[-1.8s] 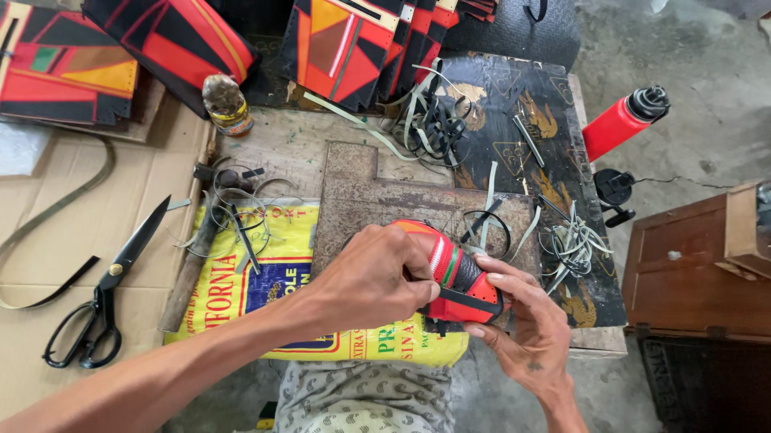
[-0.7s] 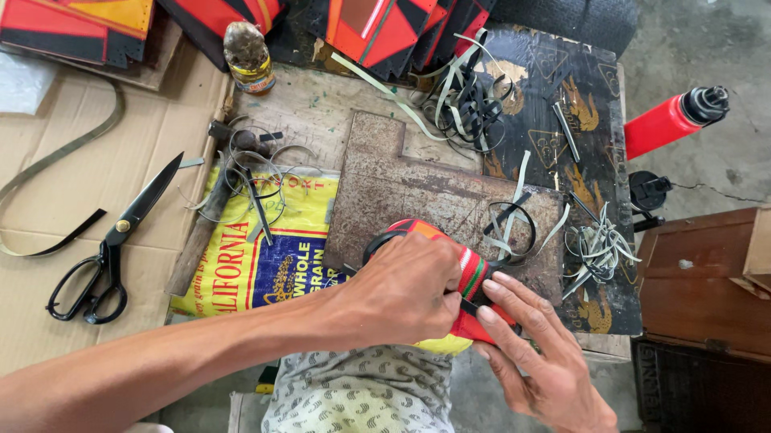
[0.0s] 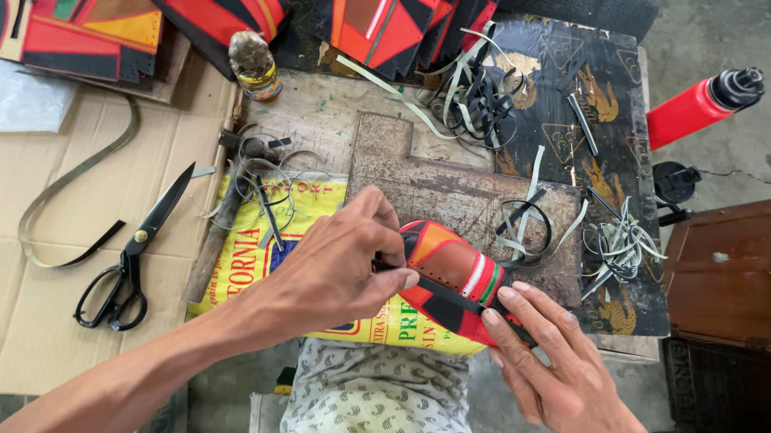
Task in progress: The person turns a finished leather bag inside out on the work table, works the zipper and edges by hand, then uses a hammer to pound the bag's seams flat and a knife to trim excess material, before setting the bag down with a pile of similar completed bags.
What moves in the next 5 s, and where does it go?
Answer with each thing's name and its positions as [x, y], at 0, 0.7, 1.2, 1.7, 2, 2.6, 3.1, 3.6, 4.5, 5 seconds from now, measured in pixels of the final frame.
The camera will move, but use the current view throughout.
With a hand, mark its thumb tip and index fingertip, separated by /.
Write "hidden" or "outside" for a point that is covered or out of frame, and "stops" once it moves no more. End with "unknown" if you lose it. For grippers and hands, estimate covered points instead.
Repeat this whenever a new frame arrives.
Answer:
red and black patchwork leather bag: [455, 283] [456, 274] [446, 266] [445, 267] [447, 269] [432, 261] [428, 258] [431, 259] [427, 256] [419, 243]
left hand: [413, 285]/[390, 271] [412, 277]/[385, 267] [416, 275]/[393, 263] [412, 275]/[391, 261] [413, 272]/[390, 260] [355, 249]/[342, 232] [358, 264]/[343, 249] [353, 239]/[343, 223] [353, 235]/[340, 218] [369, 221]/[356, 218]
right hand: [499, 354]/[490, 311] [499, 352]/[475, 305] [485, 351]/[462, 288] [482, 353]/[459, 288] [469, 347]/[446, 282] [459, 332]/[432, 272] [457, 329]/[430, 275] [461, 330]/[434, 271] [461, 320]/[429, 268] [454, 303]/[427, 245]

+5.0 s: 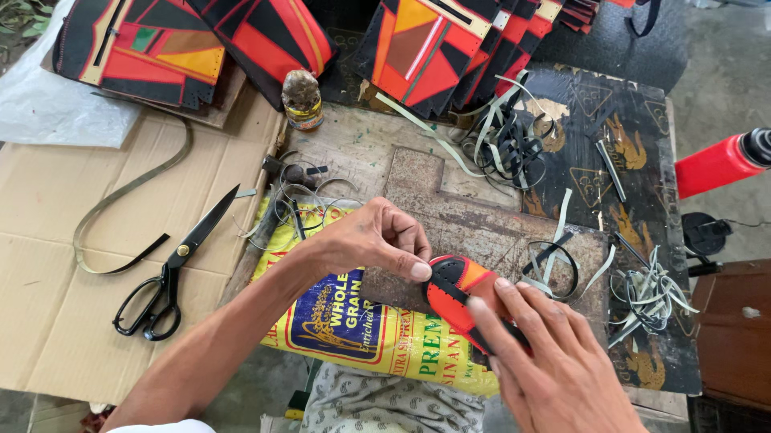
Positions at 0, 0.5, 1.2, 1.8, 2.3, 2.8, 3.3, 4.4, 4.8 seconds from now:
red and black patchwork leather bag: [470, 301] [490, 320] [517, 335] [503, 332] [499, 331] [497, 333] [499, 331] [456, 245] [465, 241]
left hand: [422, 275]/[407, 269] [416, 284]/[393, 274] [432, 287]/[404, 274] [421, 303]/[390, 289] [420, 309]/[383, 293] [421, 311]/[386, 295] [425, 306]/[398, 292] [536, 313]/[524, 310] [563, 281]/[549, 276]
right hand: [500, 364]/[479, 304] [512, 382]/[506, 327] [561, 401]/[578, 362] [541, 408]/[554, 362] [539, 409]/[564, 381] [529, 417]/[524, 358] [520, 409]/[520, 348] [514, 335]/[566, 271] [529, 307]/[560, 255]

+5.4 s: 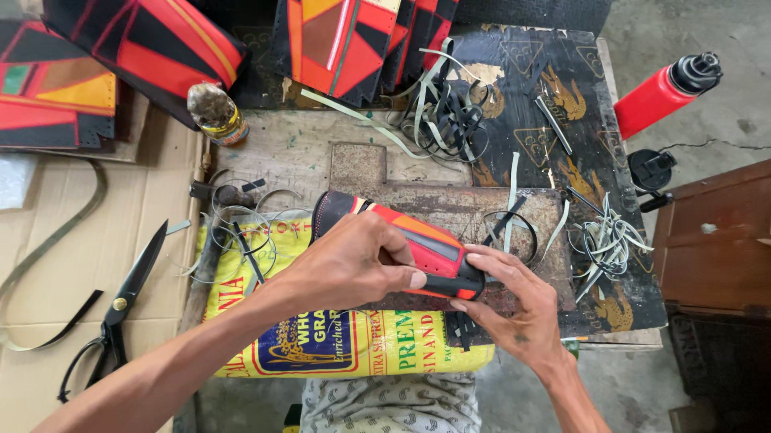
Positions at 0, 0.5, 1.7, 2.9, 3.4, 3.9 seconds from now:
red and black patchwork leather bag: [407, 247] [389, 238] [364, 232] [346, 227] stops
left hand: [416, 281]/[405, 274] [388, 263]/[390, 255] [347, 240]/[347, 235] [327, 233]/[324, 240] [330, 231]/[328, 229] [331, 231]/[333, 226]
right hand: [459, 305]/[470, 256] [442, 298]/[452, 247] [417, 281]/[398, 247] [402, 272]/[382, 239] [401, 270]/[380, 237] [386, 277]/[369, 236]

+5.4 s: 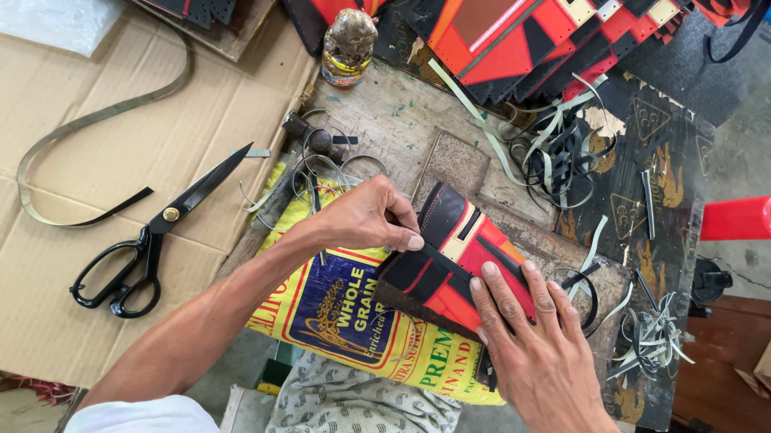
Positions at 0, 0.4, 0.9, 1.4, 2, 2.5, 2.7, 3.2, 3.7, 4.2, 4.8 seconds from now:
red and black patchwork leather bag: [464, 265] [463, 265] [455, 261] [455, 262] [460, 257] [460, 260] [462, 261] [480, 271] [496, 279] [519, 324] [539, 333]
left hand: [416, 246]/[413, 243] [417, 247]/[413, 244] [406, 238]/[408, 240] [408, 241]/[407, 241] [421, 234]/[414, 202] [443, 253]/[445, 194] [455, 262]/[461, 206] [466, 270]/[474, 222] [449, 254]/[456, 207] [457, 255]/[467, 242] [505, 270]/[509, 228]
right hand: [481, 332]/[478, 278] [466, 325]/[455, 270] [463, 324]/[453, 269] [465, 325]/[454, 267] [470, 316]/[457, 256] [477, 319]/[473, 263] [477, 321]/[471, 265] [501, 338]/[502, 283] [540, 362]/[548, 309] [565, 396]/[608, 347] [570, 411]/[636, 369]

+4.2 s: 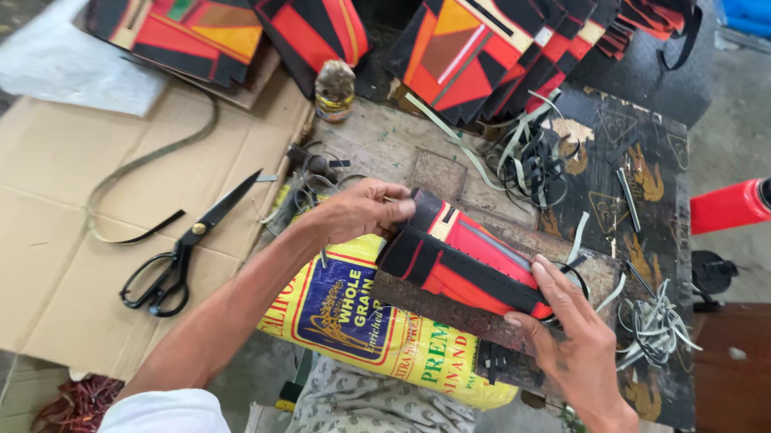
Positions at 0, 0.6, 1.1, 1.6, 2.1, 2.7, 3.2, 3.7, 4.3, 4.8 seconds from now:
red and black patchwork leather bag: [467, 262] [485, 268] [506, 244] [503, 232] [503, 232] [515, 234] stops
black tailor's scissors: [193, 236] [193, 236] [206, 231] [203, 226] [288, 220] [367, 222] [364, 222] [368, 221] [371, 230] [374, 231]
left hand: [413, 211]/[426, 207] [450, 217]/[456, 190] [199, 276]/[191, 253] [185, 280]/[176, 263] [288, 283]/[279, 249] [336, 268]/[340, 217] [332, 271]/[335, 217] [335, 270]/[342, 222] [337, 279]/[349, 243] [358, 282]/[375, 265]
right hand: [511, 318]/[534, 265] [518, 332]/[561, 282] [533, 305]/[575, 265] [532, 295]/[576, 256] [530, 296]/[576, 256] [536, 297]/[581, 258] stops

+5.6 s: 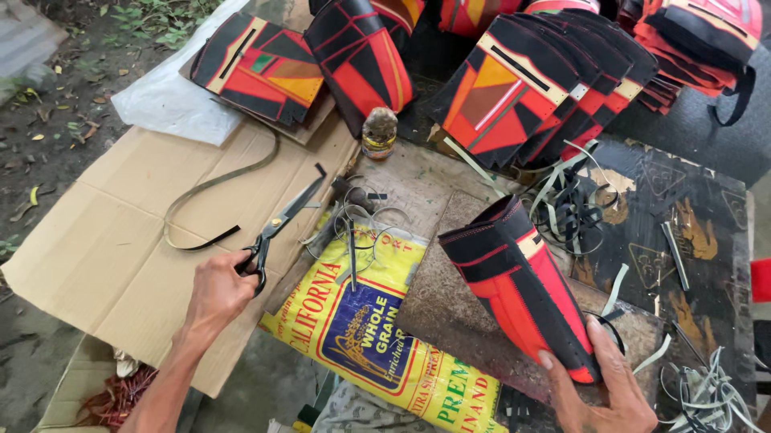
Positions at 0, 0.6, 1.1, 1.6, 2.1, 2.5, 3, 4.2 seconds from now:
red and black patchwork leather bag: [524, 286] [518, 281] [543, 295] [565, 291] [535, 284] [524, 272] [528, 274] [531, 262]
thin dark metal knife tool: [352, 255] [352, 255] [352, 255] [352, 255] [352, 255] [352, 255] [352, 255] [381, 236]
left hand: [251, 275]/[251, 260] [395, 223]/[396, 212] [553, 240]/[538, 204] [555, 362]/[570, 337] [364, 252]/[366, 237] [369, 219]/[360, 218] [366, 209]/[360, 197] [365, 272]/[358, 269]
right hand: [547, 355]/[595, 321] [545, 352]/[593, 318] [543, 369]/[618, 344] [543, 373]/[608, 335] [522, 331]/[545, 305] [513, 319]/[536, 295] [516, 324]/[540, 300] [526, 309]/[547, 308]

